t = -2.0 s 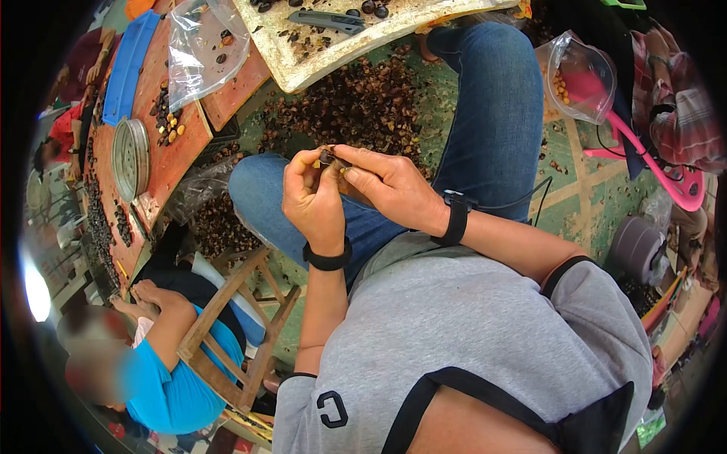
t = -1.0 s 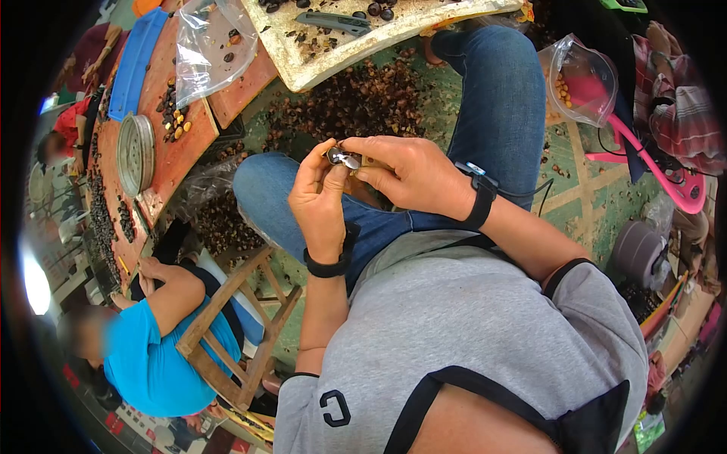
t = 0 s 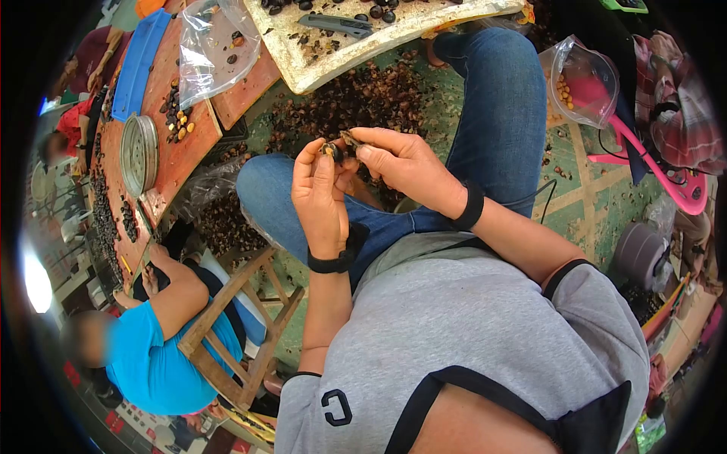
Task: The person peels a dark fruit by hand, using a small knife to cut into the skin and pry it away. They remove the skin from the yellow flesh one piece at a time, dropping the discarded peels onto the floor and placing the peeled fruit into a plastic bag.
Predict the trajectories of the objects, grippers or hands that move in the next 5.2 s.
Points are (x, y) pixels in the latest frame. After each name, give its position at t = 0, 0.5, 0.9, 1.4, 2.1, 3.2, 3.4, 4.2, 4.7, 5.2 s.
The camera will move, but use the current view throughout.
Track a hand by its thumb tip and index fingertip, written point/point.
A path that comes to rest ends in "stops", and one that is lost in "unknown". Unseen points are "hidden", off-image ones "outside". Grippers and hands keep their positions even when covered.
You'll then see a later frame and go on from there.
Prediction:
small wooden-handled knife: (353, 144) (356, 158) (355, 149) (363, 169) (356, 165) (350, 160) (346, 160) (350, 164) (351, 153) (353, 162)
dark fruit with yellow flesh: (332, 151) (335, 152) (346, 150) (344, 164) (339, 160) (335, 154) (332, 153) (332, 151) (339, 157) (336, 149)
left hand: (327, 159)/(322, 139) (337, 161)/(327, 143) (349, 157)/(338, 141) (343, 169)/(339, 149) (338, 166)/(338, 146) (332, 158)/(329, 141) (330, 157)/(327, 142) (323, 161)/(317, 146) (332, 166)/(325, 154) (332, 160)/(325, 140)
right hand: (361, 152)/(350, 137) (360, 169)/(348, 143) (360, 159)/(351, 137) (367, 182)/(349, 147) (361, 178)/(347, 149) (351, 170)/(343, 148) (346, 169)/(337, 149) (350, 176)/(340, 144) (354, 163)/(346, 140) (355, 174)/(344, 143)

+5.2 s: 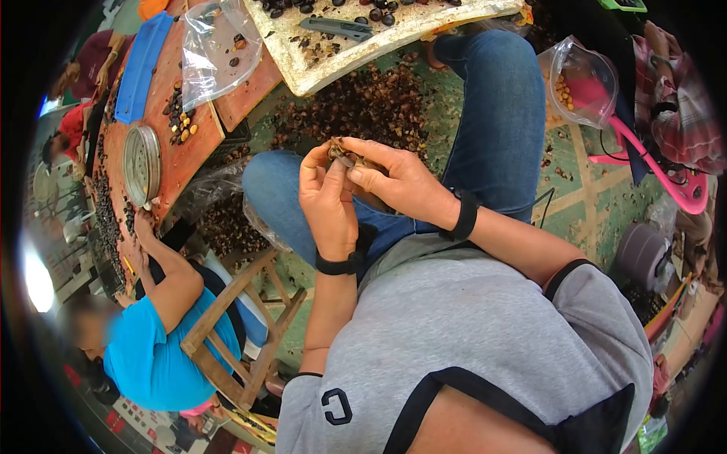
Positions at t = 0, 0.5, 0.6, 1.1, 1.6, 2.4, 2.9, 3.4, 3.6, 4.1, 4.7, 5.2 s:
right hand: (355, 175)/(345, 144) (362, 165)/(350, 142) (362, 166)/(352, 148) (366, 177)/(351, 148) (359, 170)/(349, 149) (360, 174)/(351, 142) (358, 174)/(349, 150) (357, 164)/(349, 146) (360, 158)/(348, 145) (362, 159)/(352, 139) (363, 171)/(355, 134) (357, 177)/(345, 144)

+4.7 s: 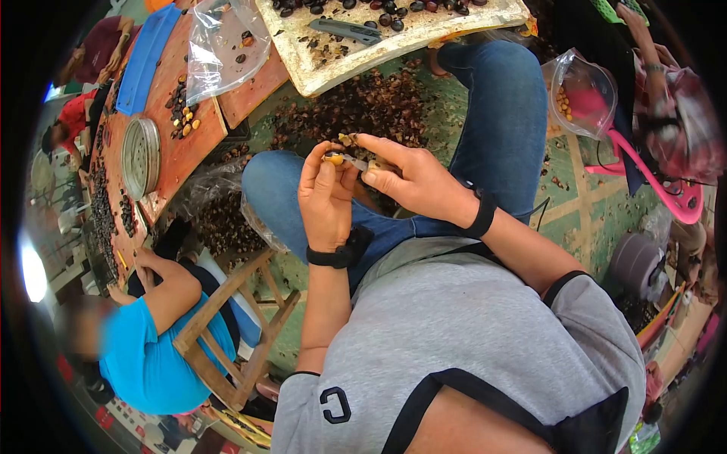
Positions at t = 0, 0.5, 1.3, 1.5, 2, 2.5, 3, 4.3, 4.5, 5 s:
small wooden-handled knife: (365, 166) (359, 167) (353, 160) (356, 154) (355, 165) (355, 159) (364, 161) (347, 168) (380, 147) (364, 133)
left hand: (327, 164)/(325, 145) (336, 162)/(333, 144) (336, 155)/(329, 139) (341, 158)/(334, 143) (328, 162)/(321, 143) (343, 160)/(333, 148) (343, 159)/(334, 143) (276, 171)/(307, 134) (297, 145)/(336, 119) (227, 68)/(220, 53)
right hand: (370, 172)/(362, 136) (364, 178)/(352, 145) (359, 167)/(351, 145) (364, 162)/(355, 141) (359, 175)/(353, 139) (356, 166)/(344, 146) (362, 173)/(356, 145) (349, 178)/(344, 121) (369, 153)/(366, 116) (374, 135)/(360, 131)

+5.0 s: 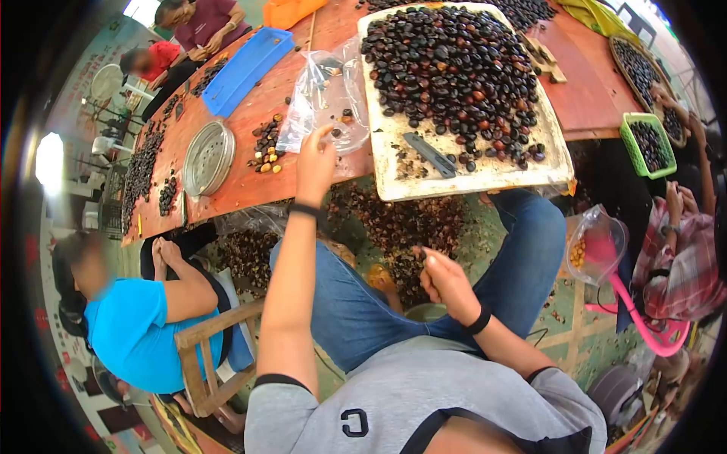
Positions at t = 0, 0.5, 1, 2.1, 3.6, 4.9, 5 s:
small wooden-handled knife: (421, 254) (418, 284) (417, 260) (379, 255) (397, 240) (385, 263) (386, 265)
dark fruit with yellow flesh: (336, 133) (345, 115) (322, 171) (362, 236) (347, 232) (374, 249) (372, 250)
left hand: (332, 146)/(330, 129) (347, 118)/(344, 110) (311, 179)/(316, 159) (359, 246)/(357, 230) (341, 240)/(336, 225) (370, 258)/(371, 239) (369, 258)/(370, 240)
right hand: (430, 260)/(418, 249) (408, 290)/(403, 275) (404, 265)/(413, 265) (378, 267)/(377, 238) (395, 251)/(398, 226) (387, 275)/(384, 245) (388, 277)/(383, 248)

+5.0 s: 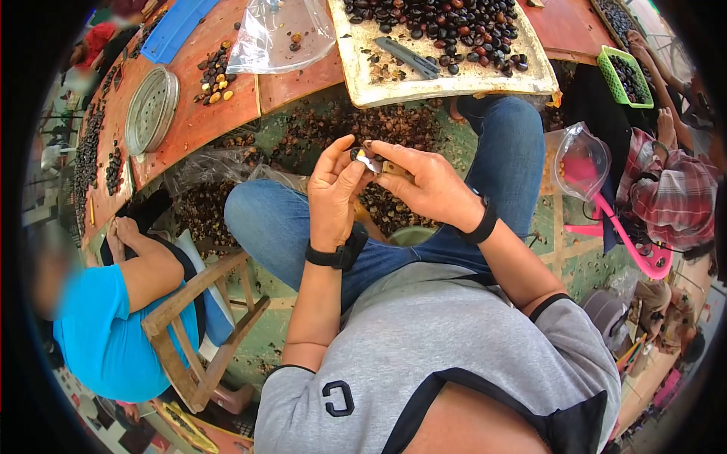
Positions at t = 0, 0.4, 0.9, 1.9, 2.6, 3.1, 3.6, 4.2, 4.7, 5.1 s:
small wooden-handled knife: (381, 166) (389, 169) (392, 170) (386, 139) (393, 175) (402, 141) (379, 178) (376, 167) (380, 176) (383, 173)
dark fruit with yellow flesh: (357, 153) (367, 158) (367, 159) (381, 174) (374, 169) (360, 168) (357, 167) (365, 164) (359, 164) (365, 165)
left hand: (357, 160)/(355, 140) (365, 165)/(365, 148) (362, 167)/(363, 151) (378, 179)/(377, 161) (371, 174)/(371, 156) (360, 174)/(360, 155) (355, 171)/(351, 153) (362, 169)/(356, 154) (358, 166)/(353, 149) (365, 171)/(358, 155)
right hand: (385, 181)/(374, 145) (395, 181)/(382, 151) (397, 182)/(384, 149) (394, 149)/(381, 134) (395, 190)/(381, 162) (406, 150)/(398, 134) (382, 192)/(374, 161) (388, 176)/(370, 162) (384, 189)/(373, 157) (389, 181)/(376, 156)

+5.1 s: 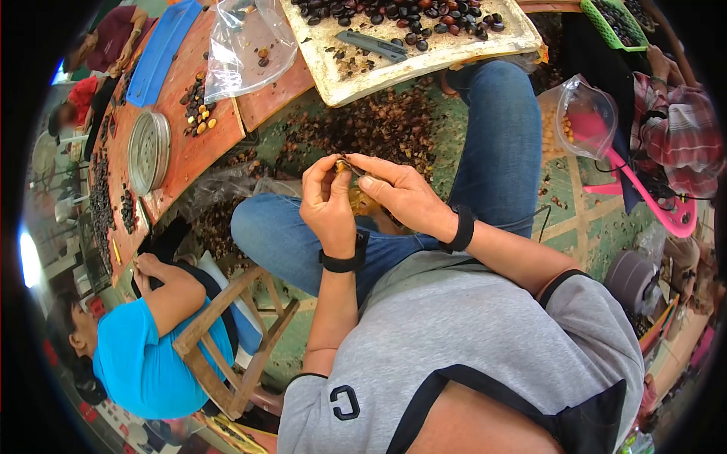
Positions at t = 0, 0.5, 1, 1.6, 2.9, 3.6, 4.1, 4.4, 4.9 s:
small wooden-handled knife: (357, 171) (360, 149) (355, 171) (358, 173) (367, 172) (368, 168) (362, 174) (370, 154) (367, 178)
right hand: (362, 179)/(348, 156) (372, 160)/(355, 150) (360, 186)/(343, 164) (363, 185)/(348, 152) (372, 185)/(356, 157) (372, 179)/(360, 165) (371, 184)/(356, 162) (379, 168)/(364, 141) (371, 188)/(358, 153)

